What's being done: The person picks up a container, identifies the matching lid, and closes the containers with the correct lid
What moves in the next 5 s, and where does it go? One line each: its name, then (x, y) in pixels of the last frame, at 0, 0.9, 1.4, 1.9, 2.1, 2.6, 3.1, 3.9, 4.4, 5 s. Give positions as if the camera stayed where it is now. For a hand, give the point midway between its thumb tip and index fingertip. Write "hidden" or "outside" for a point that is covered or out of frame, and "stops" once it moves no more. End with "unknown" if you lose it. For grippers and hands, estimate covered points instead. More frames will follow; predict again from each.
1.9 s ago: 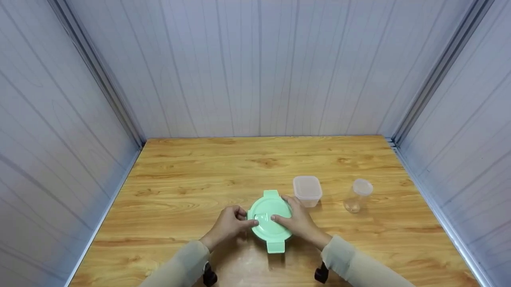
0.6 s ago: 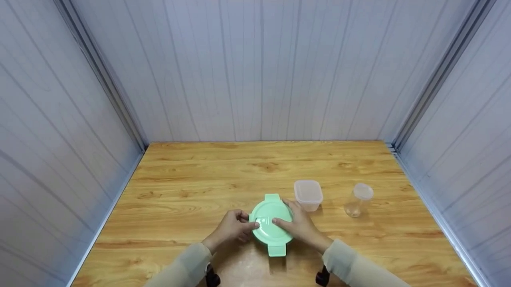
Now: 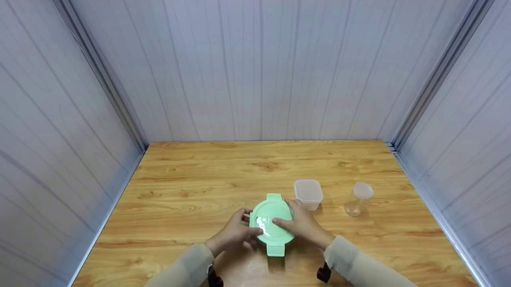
left hand: (257, 222) (253, 213) (248, 205) (248, 202) (247, 205) (248, 218) (247, 219) (250, 213) (256, 213) (256, 213)
right hand: (275, 208) (284, 214) (286, 219) (286, 220) (286, 216) (275, 203) (271, 201) (280, 206) (287, 216) (289, 220)

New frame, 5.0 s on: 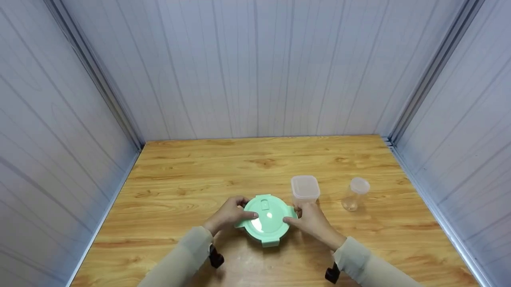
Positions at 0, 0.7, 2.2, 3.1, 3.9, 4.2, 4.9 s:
right hand: (286, 217) (286, 218) (284, 213) (269, 202) stops

